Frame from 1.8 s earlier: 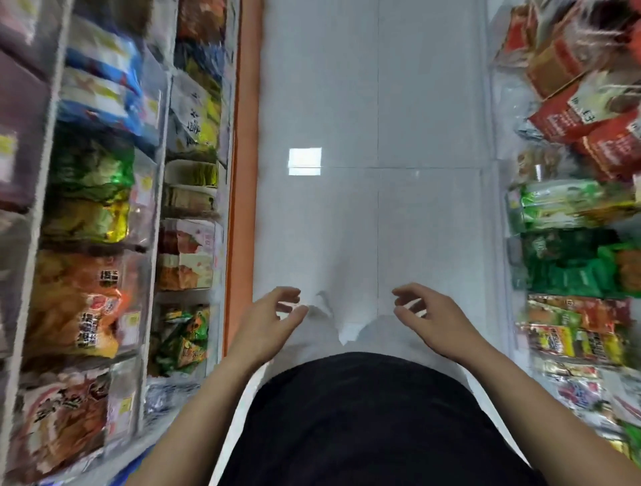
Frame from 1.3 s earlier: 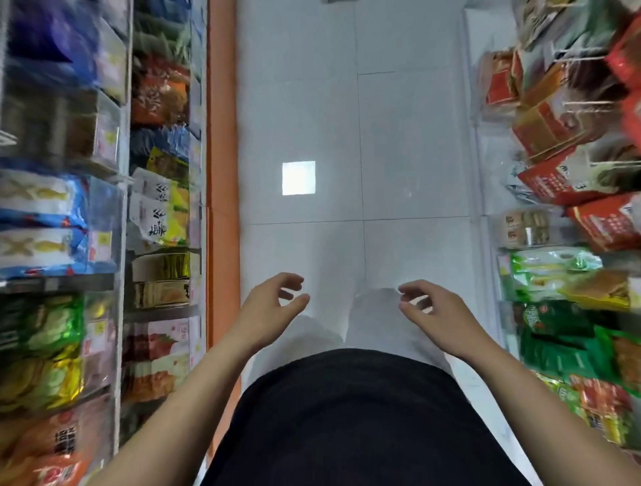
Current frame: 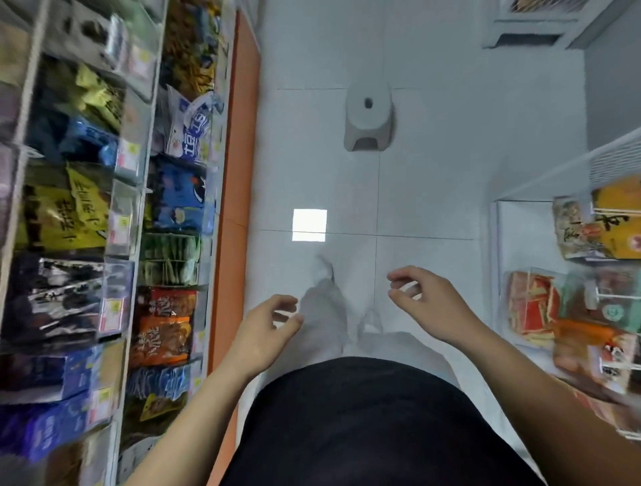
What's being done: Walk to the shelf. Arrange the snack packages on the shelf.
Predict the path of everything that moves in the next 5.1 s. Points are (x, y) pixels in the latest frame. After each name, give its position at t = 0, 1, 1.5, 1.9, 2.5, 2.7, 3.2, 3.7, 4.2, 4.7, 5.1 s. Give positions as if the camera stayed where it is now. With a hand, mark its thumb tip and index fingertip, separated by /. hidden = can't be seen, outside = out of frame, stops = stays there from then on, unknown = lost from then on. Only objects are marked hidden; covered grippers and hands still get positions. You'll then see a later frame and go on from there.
small blue and green snack packet: hidden hidden hidden hidden (203, 52) (203, 52) (203, 52) (203, 52) (200, 54) (191, 35) outside
left hand: (301, 313)/(299, 301) outside outside outside (202, 22)/(196, 31) (205, 50)/(188, 52) (207, 53)/(193, 53) (201, 48)/(192, 53) (196, 56)/(194, 50) (190, 42)/(185, 40) (189, 51)/(181, 47)
right hand: (390, 291)/(387, 279) outside outside outside (202, 6)/(197, 10) (204, 39)/(189, 35) (207, 52)/(197, 51) (207, 50)/(193, 47) (196, 41)/(192, 41) (186, 25)/(183, 25) (185, 1)/outside

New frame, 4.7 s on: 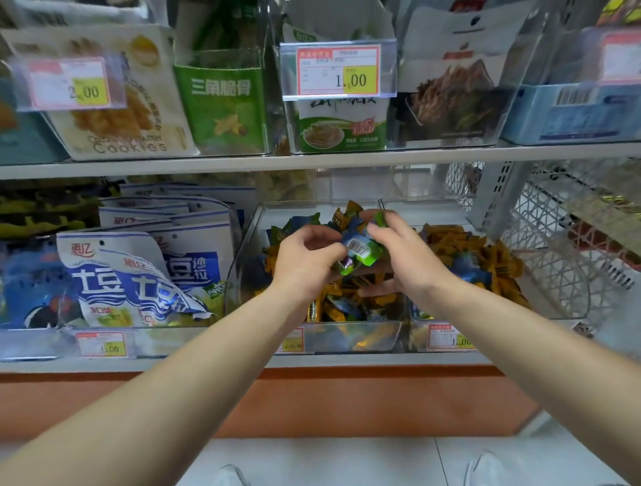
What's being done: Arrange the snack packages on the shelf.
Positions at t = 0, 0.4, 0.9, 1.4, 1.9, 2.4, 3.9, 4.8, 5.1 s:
small blue and green snack packet: (361, 246) (461, 218) hidden hidden hidden hidden hidden hidden hidden
small blue and green snack packet: (346, 306) (346, 306) (346, 306) (339, 302) (344, 266) (309, 278) (429, 239) hidden hidden
small blue and green snack packet: hidden hidden hidden hidden hidden hidden hidden (319, 267) (294, 251)
left hand: (344, 247)/(340, 236) (341, 255)/(343, 240) (349, 264)/(351, 250) (320, 257)/(321, 245) (338, 235)/(341, 235) (321, 289)/(321, 264) (413, 254)/(393, 223) (305, 245)/(314, 243) (302, 248)/(301, 242)
right hand: (363, 226)/(357, 218) (453, 231)/(452, 203) (412, 243)/(413, 215) (343, 299)/(337, 289) (355, 253)/(356, 247) (366, 306)/(361, 294) (424, 235)/(439, 222) (383, 238)/(382, 222) (344, 238)/(352, 222)

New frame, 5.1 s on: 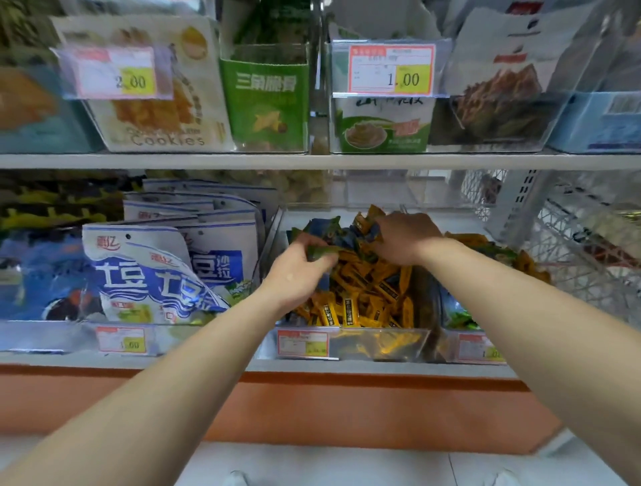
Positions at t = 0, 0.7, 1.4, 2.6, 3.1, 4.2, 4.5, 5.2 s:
small blue and green snack packet: (319, 253) (320, 261) (334, 256) hidden hidden hidden hidden hidden
bunch of blue and green snack packets: hidden hidden hidden hidden hidden (382, 239) (400, 217) (392, 237)
left hand: (329, 250)/(326, 244) (325, 259)/(323, 242) (339, 262)/(335, 235) (363, 236)/(358, 227) (370, 254)/(371, 243) (373, 236)/(357, 223) (335, 251)/(335, 234) (368, 221)/(371, 221)
right hand: (367, 242)/(375, 226) (362, 265)/(362, 250) (349, 229)/(354, 217) (416, 223)/(423, 212) (389, 247)/(382, 239) (383, 197)/(364, 214) (388, 212)/(383, 194) (375, 219)/(378, 211)

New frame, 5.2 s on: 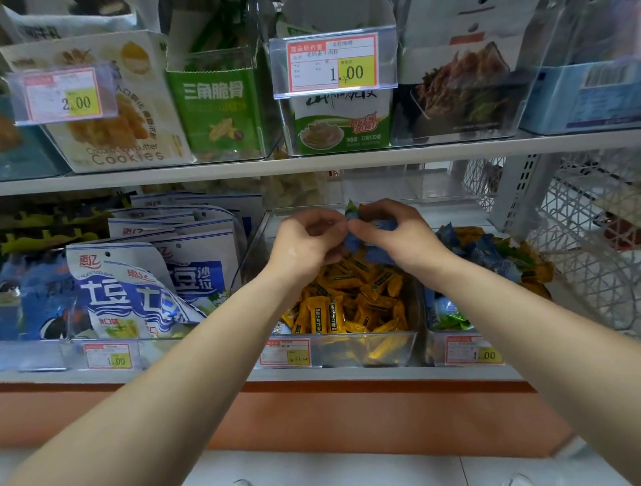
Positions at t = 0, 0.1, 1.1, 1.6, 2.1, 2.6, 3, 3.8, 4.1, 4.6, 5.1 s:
small blue and green snack packet: hidden hidden (356, 259) (363, 239) (458, 254) hidden hidden hidden hidden hidden hidden
small blue and green snack packet: hidden hidden hidden hidden hidden (382, 261) (259, 277) (219, 307) (222, 296) (242, 274) (221, 284)
small blue and green snack packet: hidden hidden hidden hidden hidden hidden hidden (282, 320) (291, 248) (282, 266) (210, 269)
left hand: (343, 222)/(346, 223) (356, 219)/(361, 219) (358, 262)/(362, 246) (355, 237)/(354, 225) (393, 254)/(391, 252) (382, 257)/(388, 251) (257, 252)/(256, 257) (217, 284)/(224, 286) (218, 273)/(224, 274) (226, 242)/(244, 244) (224, 268)/(216, 248)
right hand: (348, 221)/(354, 211) (360, 215)/(356, 204) (417, 227)/(413, 213) (364, 231)/(357, 216) (443, 249)/(439, 243) (424, 252)/(425, 225) (312, 277)/(302, 267) (282, 335)/(273, 325) (280, 272)/(291, 263) (269, 286)/(269, 258) (256, 312)/(248, 315)

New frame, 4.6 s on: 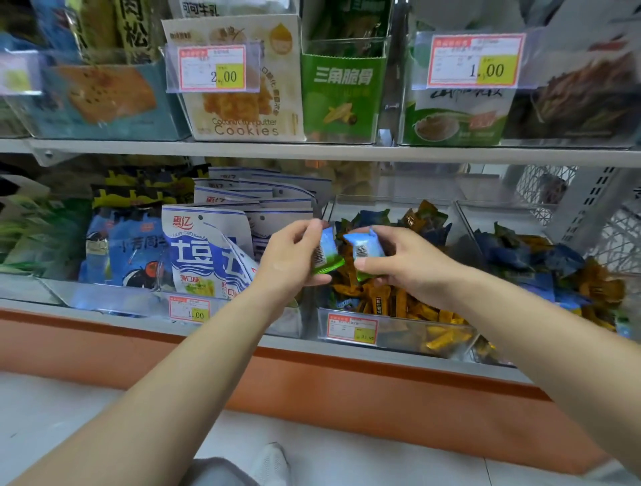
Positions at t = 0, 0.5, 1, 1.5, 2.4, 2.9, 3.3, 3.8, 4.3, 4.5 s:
small blue and green snack packet: (327, 251) (305, 258) (302, 265) (304, 264) (289, 255) (282, 252) (343, 245) (539, 233) hidden hidden
small blue and green snack packet: (365, 248) (296, 243) (295, 250) (293, 248) hidden hidden hidden hidden hidden hidden
small blue and green snack packet: hidden hidden hidden (347, 282) (294, 251) (289, 248) (348, 240) (534, 228) hidden hidden
small blue and green snack packet: hidden hidden hidden hidden hidden (338, 291) (392, 266) (583, 240) hidden hidden
left hand: (318, 219)/(331, 223) (312, 243)/(302, 224) (311, 253)/(303, 233) (308, 244)/(299, 225) (307, 251)/(292, 252) (301, 247)/(289, 248) (362, 242)/(351, 241) (568, 238)/(542, 223) (521, 246)/(507, 222) (403, 228)/(395, 212)
right hand: (352, 266)/(350, 240) (332, 288)/(321, 290) (336, 339)/(346, 321) (349, 276)/(341, 270) (329, 274)/(323, 276) (337, 279)/(331, 266) (394, 256)/(390, 243) (599, 243)/(606, 233) (549, 232)/(543, 219) (463, 244)/(465, 218)

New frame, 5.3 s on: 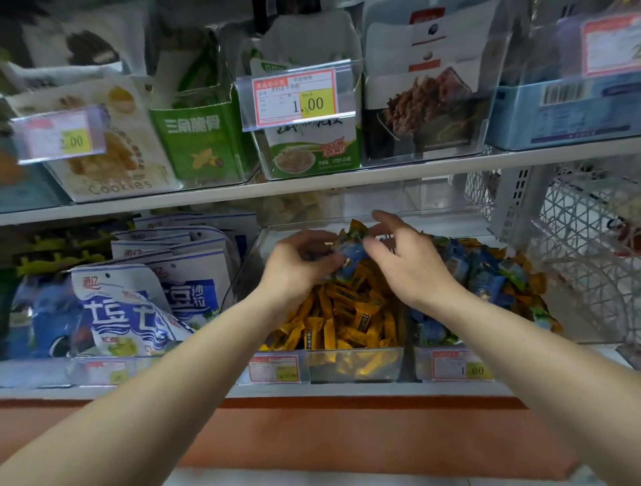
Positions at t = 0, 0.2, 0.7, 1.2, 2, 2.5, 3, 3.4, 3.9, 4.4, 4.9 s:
bunch of blue and green snack packets: (351, 257) (373, 260) (436, 245) (434, 245) (432, 234) (498, 243) hidden hidden hidden hidden hidden
bunch of blue and green snack packets: hidden hidden (363, 238) (374, 246) (339, 227) (465, 248) hidden hidden hidden hidden hidden
small blue and green snack packet: hidden hidden hidden hidden hidden hidden hidden (332, 248) (228, 263) (222, 294) (222, 292)
left hand: (342, 256)/(337, 238) (373, 250)/(364, 229) (361, 243)/(360, 226) (382, 261)/(375, 233) (333, 213)/(332, 211) (458, 239)/(457, 230) (316, 242)/(317, 245) (345, 247)/(337, 251) (236, 260)/(231, 245) (214, 279)/(215, 271) (213, 276)/(216, 269)
right hand: (364, 233)/(369, 213) (369, 231)/(358, 247) (426, 240)/(421, 228) (424, 242)/(417, 233) (422, 233)/(417, 236) (498, 236)/(491, 221) (370, 274)/(372, 240) (368, 278)/(368, 247) (324, 274)/(326, 249) (277, 257)/(279, 241) (267, 274)/(267, 272)

